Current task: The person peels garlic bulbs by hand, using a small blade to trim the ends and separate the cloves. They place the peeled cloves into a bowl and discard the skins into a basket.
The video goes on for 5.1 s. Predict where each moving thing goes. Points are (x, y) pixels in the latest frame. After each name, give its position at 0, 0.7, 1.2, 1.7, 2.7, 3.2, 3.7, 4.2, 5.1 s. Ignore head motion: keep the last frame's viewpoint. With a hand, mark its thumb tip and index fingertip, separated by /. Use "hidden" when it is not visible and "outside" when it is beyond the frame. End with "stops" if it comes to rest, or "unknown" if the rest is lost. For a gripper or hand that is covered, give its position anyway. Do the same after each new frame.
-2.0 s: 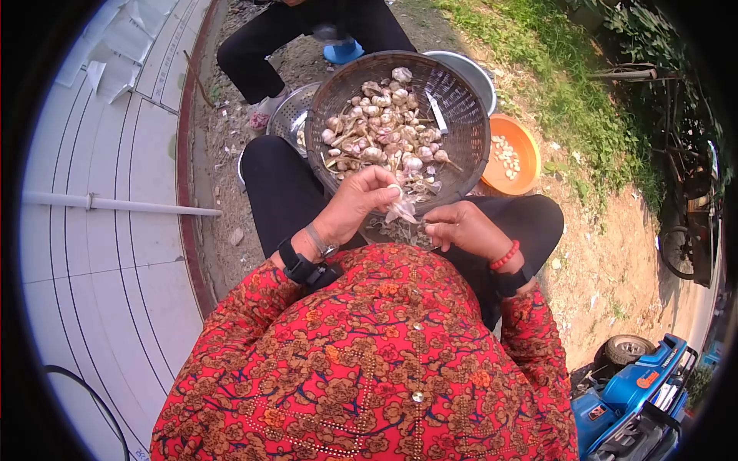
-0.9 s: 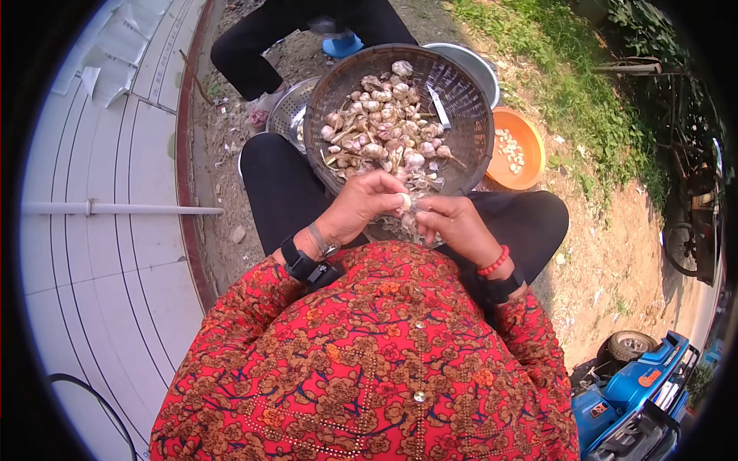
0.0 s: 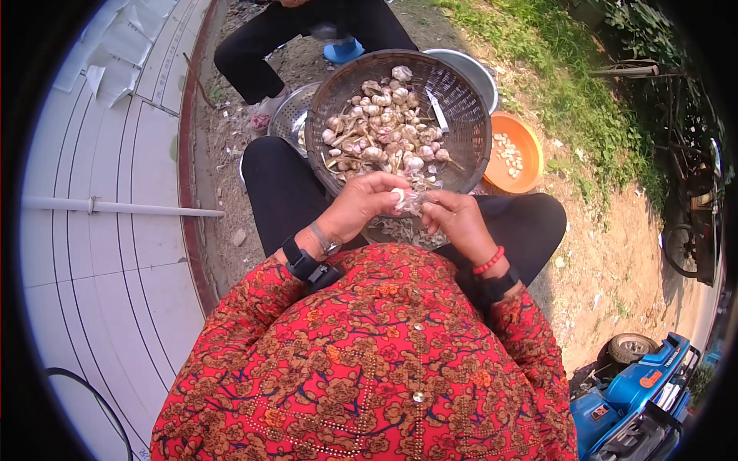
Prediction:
garlic clove: (398, 197) (397, 191) (403, 203) (406, 214) hidden hidden hidden hidden hidden
small metal blade: (421, 201) (419, 195) (416, 205) (416, 213) (435, 197) (544, 167) (541, 139) (414, 156) (422, 153)
left hand: (398, 195)/(405, 187) (398, 195)/(401, 188) (403, 201)/(406, 197) (403, 208)/(405, 207) (415, 215)/(417, 205) (391, 216)/(402, 206) (388, 217)/(406, 210) (389, 207)/(400, 198) (383, 186)/(388, 183)
right hand: (426, 206)/(417, 203) (433, 220)/(431, 195) (427, 216)/(421, 196) (433, 225)/(422, 207) (421, 207)/(417, 202) (540, 145)/(536, 147) (529, 133)/(527, 134) (416, 162)/(417, 150) (414, 162)/(420, 155)

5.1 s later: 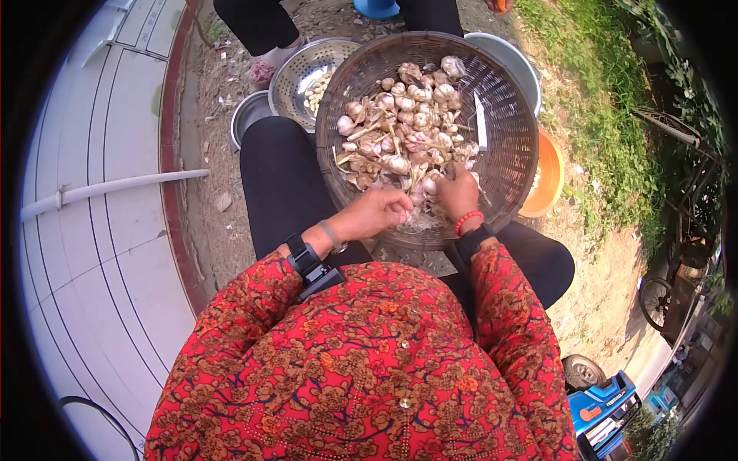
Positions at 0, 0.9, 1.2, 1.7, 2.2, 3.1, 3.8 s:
small metal blade: (451, 172) (458, 173) (449, 173) (474, 190) (490, 210) (484, 255) (492, 270)
garlic bulb: (430, 184) (430, 184) (431, 179) (441, 200) (425, 230) (412, 253) (421, 255)
left hand: (404, 217)/(410, 213) (405, 216)/(409, 209) (407, 214)/(410, 208) (411, 213)/(423, 180) (427, 243)/(438, 210) (403, 232)/(420, 228) (411, 248)/(430, 218)
right hand: (440, 180)/(448, 172) (438, 178)/(442, 177) (431, 180)/(442, 176) (450, 201)/(455, 183) (470, 220)/(478, 190) (502, 233)/(480, 220) (483, 274)/(469, 258)

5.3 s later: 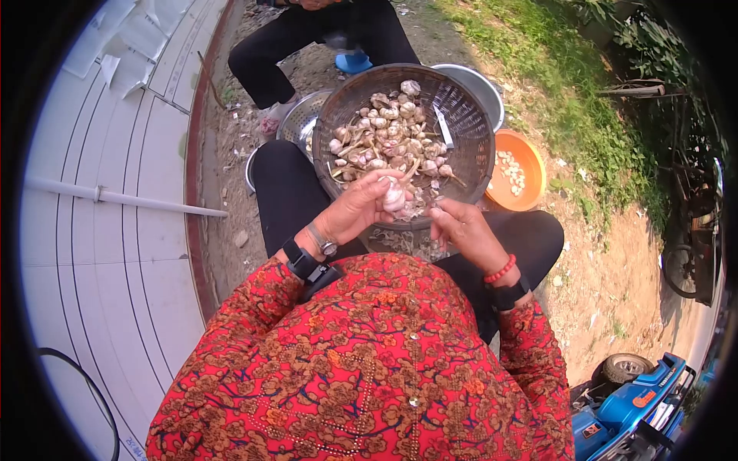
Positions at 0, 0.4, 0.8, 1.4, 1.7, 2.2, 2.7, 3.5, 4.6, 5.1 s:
small metal blade: (432, 207) (413, 198) (412, 199) (473, 151) (416, 206) (410, 211) (431, 175) (449, 191) (473, 182) (466, 183)
garlic bulb: (392, 196) (393, 191) (393, 187) (382, 200) (388, 199) (393, 202) (404, 214) (402, 211) (416, 206) (417, 196)
left hand: (384, 178)/(403, 178) (389, 179)/(402, 173) (393, 179)/(404, 170) (376, 185)/(388, 188) (380, 179)/(399, 180) (393, 187)/(411, 186) (407, 202)/(421, 202) (406, 200)/(415, 199) (391, 180)/(393, 178) (420, 202)/(427, 183)
right hand: (434, 212)/(429, 223) (417, 209)/(414, 223) (417, 208)/(413, 224) (473, 157)/(463, 170) (424, 213)/(424, 227) (418, 220)/(421, 232) (432, 183)/(425, 199) (432, 196)/(427, 197) (456, 190)/(448, 191) (448, 193)/(443, 188)

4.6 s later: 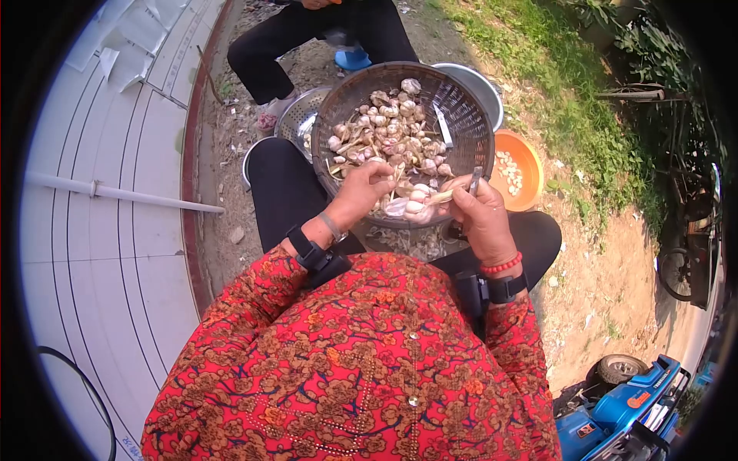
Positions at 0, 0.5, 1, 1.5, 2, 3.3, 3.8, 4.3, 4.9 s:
small metal blade: (475, 182) (468, 182) (468, 180) (469, 182) (465, 175) (453, 192) (461, 192) (459, 191) (468, 184)
garlic bulb: (417, 205) (419, 195) (420, 191) (421, 190) (422, 188) (412, 197) (429, 192) (429, 198) (429, 186)
left hand: (392, 178)/(394, 176) (421, 201)/(428, 182) (407, 182)/(418, 168) (406, 184)/(417, 167) (426, 199)/(431, 178) (407, 200)/(416, 179) (420, 187)/(416, 171) (425, 192)/(420, 183) (416, 179)/(412, 177)
right hand: (458, 189)/(449, 190) (450, 192)/(445, 188) (452, 184)/(445, 183) (458, 176)/(451, 174) (452, 175)/(443, 177) (438, 196)/(428, 185) (443, 189)/(434, 180) (441, 186)/(439, 186) (449, 176)/(442, 178)

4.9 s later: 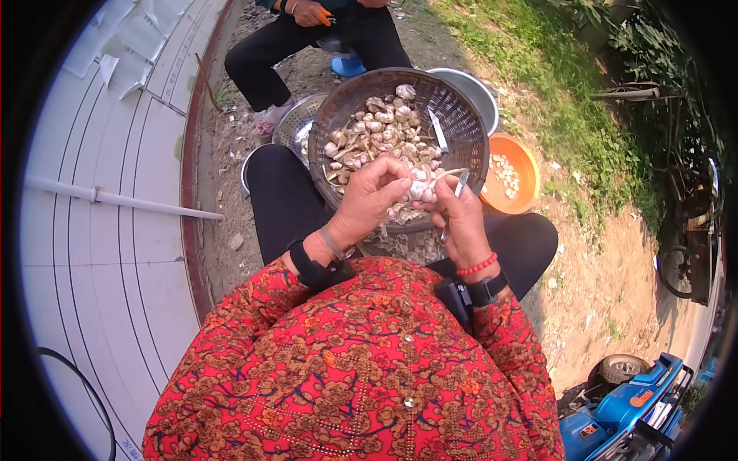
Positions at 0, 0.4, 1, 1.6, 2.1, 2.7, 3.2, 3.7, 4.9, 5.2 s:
small metal blade: (461, 187) (455, 186) (461, 183) (463, 187) (454, 197) (444, 191) (436, 192) (432, 185) (442, 173) (436, 171)
garlic bulb: (422, 190) (418, 192) (423, 182) (427, 194) (417, 200) (417, 208) (411, 216) (413, 213) (412, 187) (405, 185)
left hand: (409, 183)/(405, 181) (419, 192)/(410, 175) (407, 183)/(406, 187) (378, 164)/(379, 163) (398, 181)/(398, 170) (416, 200)/(410, 206) (405, 191)/(406, 208) (414, 189)/(409, 199) (393, 176)/(395, 178) (409, 187)/(406, 178)
right hand: (442, 179)/(436, 182) (436, 181)/(431, 179) (445, 175)/(436, 175) (450, 184)/(432, 178) (437, 191)/(424, 182) (426, 193)/(419, 191) (419, 197)/(409, 196) (421, 184)/(410, 176) (425, 176)/(417, 165) (418, 177)/(413, 170)

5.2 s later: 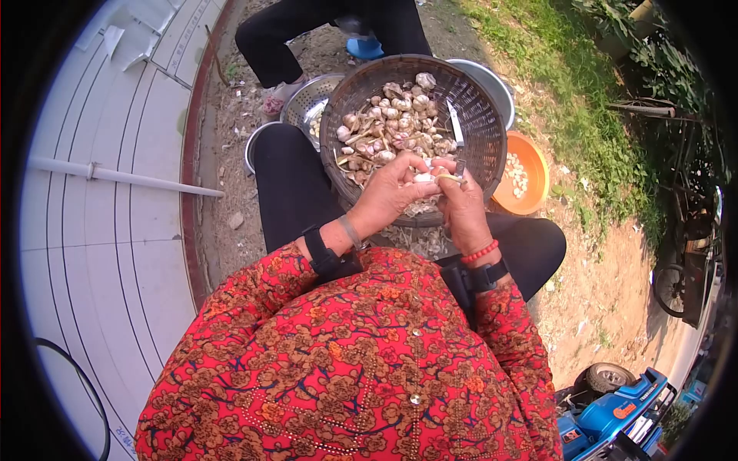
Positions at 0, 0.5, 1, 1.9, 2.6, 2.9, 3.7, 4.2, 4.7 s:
small metal blade: (459, 171) (456, 187) (457, 190) (486, 185) (473, 184) (472, 191) hidden hidden (476, 187)
garlic bulb: (426, 181) (428, 187) (440, 191) (388, 159) (411, 185) (421, 207) (430, 232) (424, 230) (428, 204)
garlic stem with root base: hidden hidden hidden (461, 168) (436, 173) (436, 173) hidden hidden hidden
left hand: (430, 184)/(427, 174) (433, 193)/(423, 180) (437, 176)/(436, 174) (379, 145)/(390, 161) (413, 186)/(420, 182) (425, 214)/(433, 210) (430, 241)/(438, 236) (422, 239)/(432, 231) (428, 208)/(436, 198)
right hand: (440, 175)/(435, 167) (445, 173)/(434, 176) (448, 171)/(440, 176) (474, 162)/(470, 166) (484, 158)/(457, 159) (485, 163)/(460, 162) (470, 194)/(472, 170) (441, 221)/(442, 216) (476, 199)/(472, 173)

